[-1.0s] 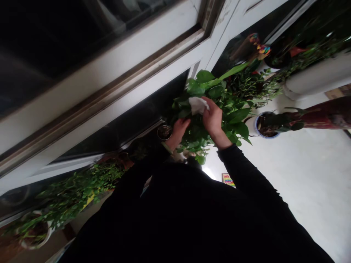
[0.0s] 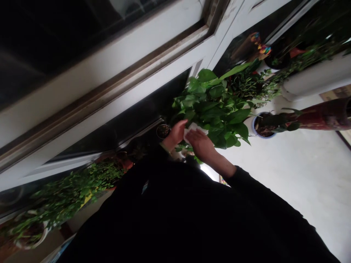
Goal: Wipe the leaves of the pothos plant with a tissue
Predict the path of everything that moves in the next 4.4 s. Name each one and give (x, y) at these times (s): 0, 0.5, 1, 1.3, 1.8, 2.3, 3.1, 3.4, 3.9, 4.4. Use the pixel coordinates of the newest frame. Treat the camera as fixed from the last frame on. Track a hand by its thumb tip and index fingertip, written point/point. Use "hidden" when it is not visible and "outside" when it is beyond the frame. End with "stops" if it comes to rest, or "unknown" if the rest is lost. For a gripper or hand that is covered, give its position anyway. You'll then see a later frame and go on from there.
white tissue: (194, 130) (205, 110) (191, 123) (191, 119) (194, 125) (195, 132) (196, 119) (190, 134) (202, 113) (189, 139)
left hand: (187, 121)/(188, 121) (191, 128)/(189, 123) (191, 129)/(190, 124) (194, 127)/(190, 124) (181, 117)/(191, 119) (186, 123)/(189, 120) (183, 117)/(193, 118) (182, 118)/(194, 117) (181, 117)/(193, 118) (184, 119)/(192, 119)
right hand: (192, 142)/(183, 138) (209, 120)/(201, 109) (189, 133)/(183, 124) (188, 127)/(184, 120) (189, 132)/(183, 126) (201, 126)/(197, 131) (194, 129)/(191, 120) (190, 142)/(183, 136) (204, 124)/(199, 114) (195, 140)/(189, 140)

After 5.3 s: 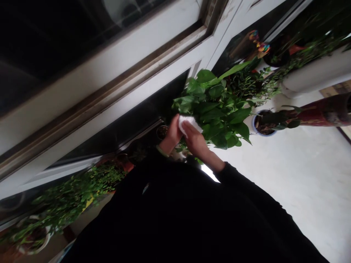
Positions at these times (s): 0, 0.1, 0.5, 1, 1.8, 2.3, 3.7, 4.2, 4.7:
white tissue: (188, 123) (184, 128) (216, 107) (186, 130) (183, 132) (217, 118) (201, 101) (198, 107) (195, 113)
right hand: (185, 136)/(178, 125) (184, 139)/(176, 130) (215, 113)/(208, 105) (187, 139)/(178, 131) (186, 137)/(180, 134) (228, 117)/(221, 117) (200, 106)/(196, 98) unknown

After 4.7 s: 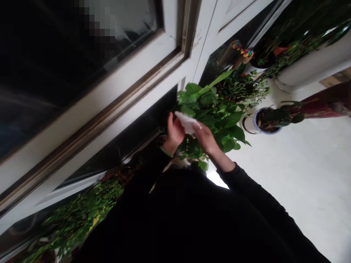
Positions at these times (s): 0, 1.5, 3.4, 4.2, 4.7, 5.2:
white tissue: (188, 123) (182, 133) (211, 106) (197, 115) (194, 108) (193, 112)
left hand: (171, 112)/(184, 112) (166, 116)/(177, 118) (185, 107)/(191, 108) (182, 107)/(193, 105) (181, 107)/(195, 105) (176, 106)/(192, 102)
right hand: (193, 122)/(185, 120) (189, 132)/(182, 131) (215, 100)/(210, 106) (203, 111)/(194, 114) (189, 114)/(184, 110) unknown

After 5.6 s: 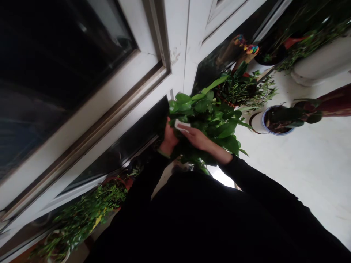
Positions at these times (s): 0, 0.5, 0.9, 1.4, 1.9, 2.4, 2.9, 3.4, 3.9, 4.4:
white tissue: (183, 126) (217, 115) (216, 113) (193, 110) (190, 112) (187, 114) (201, 105) (187, 124) (189, 118) hidden
left hand: (169, 117)/(181, 116) (169, 120)/(174, 113) (176, 108)/(183, 105) (177, 110)/(190, 104) (173, 111)/(186, 106) (171, 111)/(187, 110) (169, 110)/(188, 104) (169, 113)/(184, 107) (170, 113)/(185, 106) (174, 114)/(189, 112)
right hand: (179, 130)/(174, 127) (228, 110)/(223, 112) (224, 106)/(216, 108) (185, 114)/(184, 108) unknown

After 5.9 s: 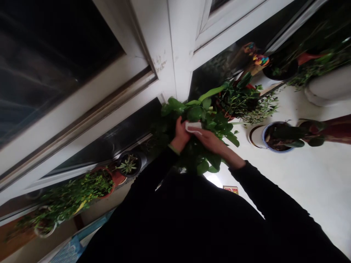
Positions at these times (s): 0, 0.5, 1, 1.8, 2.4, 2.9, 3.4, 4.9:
white tissue: (193, 127) (195, 121) hidden hidden (194, 118) (195, 121) (233, 105) (209, 112)
left hand: (182, 117)/(193, 114) (181, 118)/(194, 118) (191, 120)/(194, 120) (196, 124)/(198, 122) (196, 121)/(198, 115) (194, 118)/(195, 114) unknown

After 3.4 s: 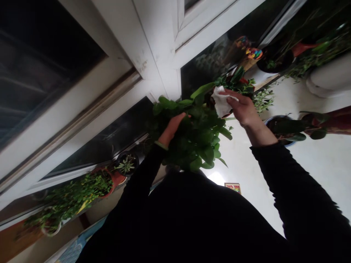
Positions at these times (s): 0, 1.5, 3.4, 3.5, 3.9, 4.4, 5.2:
white tissue: (222, 101) (200, 109) (266, 70) (267, 69) (244, 93) (207, 98) (204, 119)
right hand: (222, 98)/(217, 95) (197, 101)/(196, 104) (257, 68)/(262, 73) (257, 68)/(262, 73) (241, 85)/(237, 89) (208, 96)/(203, 98) (208, 115)/(207, 123)

